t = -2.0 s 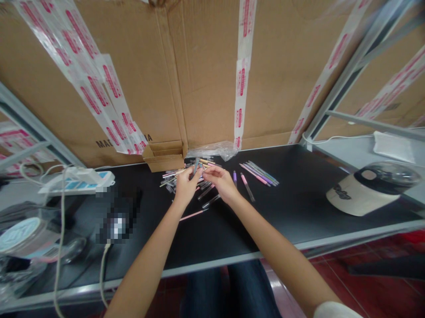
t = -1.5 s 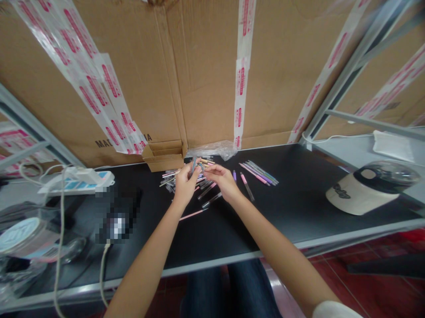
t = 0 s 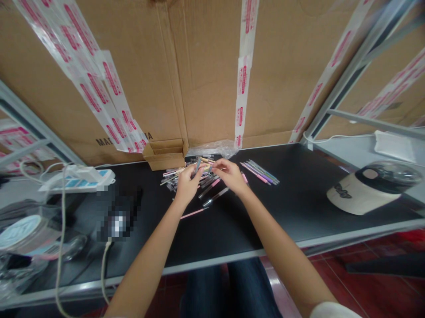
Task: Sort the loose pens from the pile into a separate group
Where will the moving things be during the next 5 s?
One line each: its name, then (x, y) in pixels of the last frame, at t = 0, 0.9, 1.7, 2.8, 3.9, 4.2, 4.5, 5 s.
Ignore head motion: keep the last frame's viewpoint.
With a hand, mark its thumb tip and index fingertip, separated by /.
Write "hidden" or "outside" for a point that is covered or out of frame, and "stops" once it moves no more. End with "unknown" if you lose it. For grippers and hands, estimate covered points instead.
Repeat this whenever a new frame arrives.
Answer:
bunch of gray pens: (197, 168) (200, 169) (216, 174) stops
left hand: (204, 169)/(206, 165) (206, 169)/(209, 169) (215, 175)/(217, 182) (216, 178)/(218, 179) (212, 177)/(215, 172) (216, 181)/(218, 174) (211, 177)/(215, 175) (215, 181)/(217, 172)
right hand: (212, 170)/(213, 170) (219, 174)/(222, 171) (223, 167)/(219, 168) (219, 172)/(220, 169) (216, 170)/(218, 174) (215, 167)/(223, 182) (217, 167)/(215, 172) (215, 167)/(220, 176)

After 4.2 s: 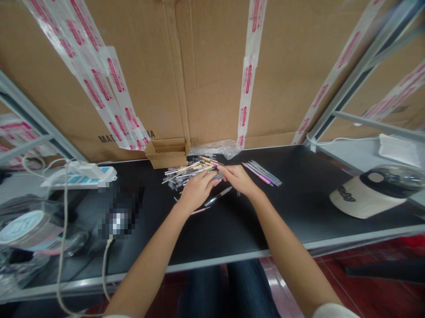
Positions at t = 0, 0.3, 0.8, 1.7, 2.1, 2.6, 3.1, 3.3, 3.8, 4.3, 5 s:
right hand: (218, 166)/(225, 182) (220, 167)/(217, 172) (218, 167)/(223, 176) (218, 164)/(222, 183) (217, 170)/(215, 167) (217, 168)/(225, 182) (220, 172)/(217, 170) (219, 170)/(222, 176) (218, 166)/(228, 182) (220, 170)/(220, 169) (218, 167)/(227, 185)

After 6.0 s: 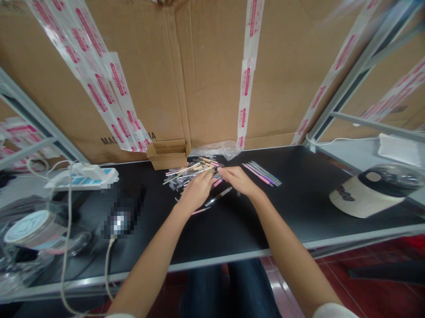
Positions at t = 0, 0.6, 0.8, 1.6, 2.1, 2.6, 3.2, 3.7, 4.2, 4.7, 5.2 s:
left hand: (215, 180)/(217, 172) (215, 181)/(216, 180) (215, 179)/(217, 176) (215, 180)/(217, 177) (217, 182)/(218, 173) (215, 181)/(217, 177) (216, 181)/(215, 176) (213, 179)/(213, 177) (216, 182)/(214, 178) (211, 179)/(213, 176) (208, 176)/(209, 174)
right hand: (219, 169)/(227, 182) (216, 167)/(223, 186) (218, 173)/(215, 173) (217, 172)/(221, 177) (216, 172)/(223, 182) (217, 172)/(219, 178) (215, 169)/(218, 180) (216, 172)/(218, 176) unknown

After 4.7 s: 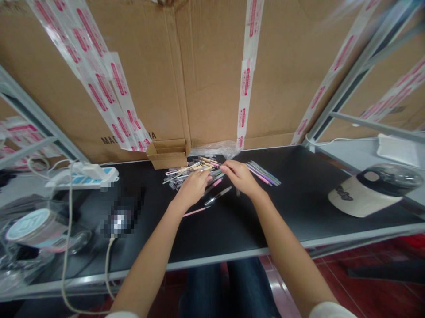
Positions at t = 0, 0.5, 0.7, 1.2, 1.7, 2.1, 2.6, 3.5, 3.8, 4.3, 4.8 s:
bunch of gray pens: (216, 174) (212, 172) (214, 173) (213, 173) (213, 174) (213, 173) (213, 173) (245, 163) (246, 162) (241, 165) (241, 162)
left hand: (211, 178)/(213, 175) (207, 175)/(209, 173) (210, 177)/(211, 181) (208, 177)/(210, 173) (210, 178)/(212, 175) (210, 177)/(212, 175) (215, 175)/(215, 172) (181, 166)/(184, 166) stops
right hand: (221, 166)/(225, 175) (218, 167)/(219, 175) (220, 169)/(221, 174) (218, 168)/(221, 177) (218, 168)/(229, 179) (218, 167)/(226, 179) (220, 161)/(215, 166) (253, 153)/(248, 167) (251, 153)/(247, 167) (245, 154)/(242, 169) (246, 152)/(243, 168)

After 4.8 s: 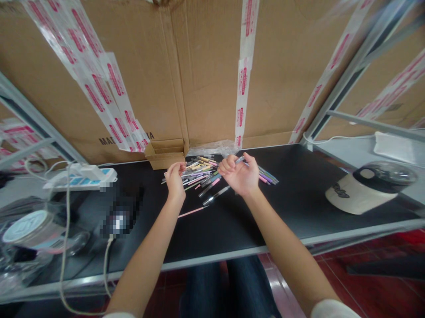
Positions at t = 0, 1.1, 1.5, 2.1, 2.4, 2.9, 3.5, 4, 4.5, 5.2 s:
bunch of gray pens: (238, 161) (248, 164) (246, 167) (252, 167) stops
clear pen with black grip: (216, 195) (216, 195) (216, 195) (216, 196) (213, 189) (203, 173) (206, 169) (211, 167) hidden hidden
left hand: (180, 164)/(184, 165) (183, 165)/(186, 166) (183, 165)/(186, 166) (182, 164)/(185, 165) (184, 163)/(186, 165) (208, 173)/(211, 168) (200, 167)/(201, 165) (208, 167)/(208, 165) (204, 167)/(204, 167) (202, 168)/(202, 167)
right hand: (243, 151)/(240, 167) (251, 169)/(247, 161) (250, 170)/(246, 165) (222, 196)/(217, 192) (220, 188)/(217, 188) (205, 175)/(202, 177) (220, 170)/(214, 171) (225, 169)/(219, 170) (215, 178)/(209, 180) (213, 180)/(208, 184)

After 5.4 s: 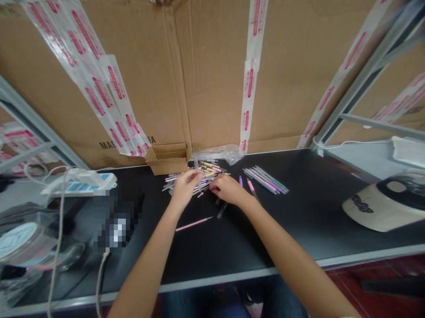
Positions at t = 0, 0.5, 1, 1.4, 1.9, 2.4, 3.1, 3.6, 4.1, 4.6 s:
pink pen with clear cap: (222, 209) (240, 221) stops
green pen with clear cap: hidden hidden (224, 199) (240, 199) stops
thin white pen: hidden hidden hidden hidden hidden hidden hidden hidden (208, 189) (238, 154)
left hand: (204, 175)/(204, 175) (208, 177)/(208, 176) (211, 179)/(211, 178) (221, 190)/(224, 190) (223, 191)/(225, 191) (209, 176)/(211, 176) (206, 175)/(207, 173) (209, 178)/(209, 175) (211, 179)/(211, 178) (220, 187)/(221, 187)
right hand: (216, 189)/(213, 193) (216, 190)/(210, 189) (220, 184)/(215, 183) (229, 171)/(230, 167) (227, 175)/(226, 171) (229, 169)/(226, 170) (209, 186)/(203, 186) (213, 188)/(207, 189) (215, 188)/(209, 188) (234, 161)/(242, 143)

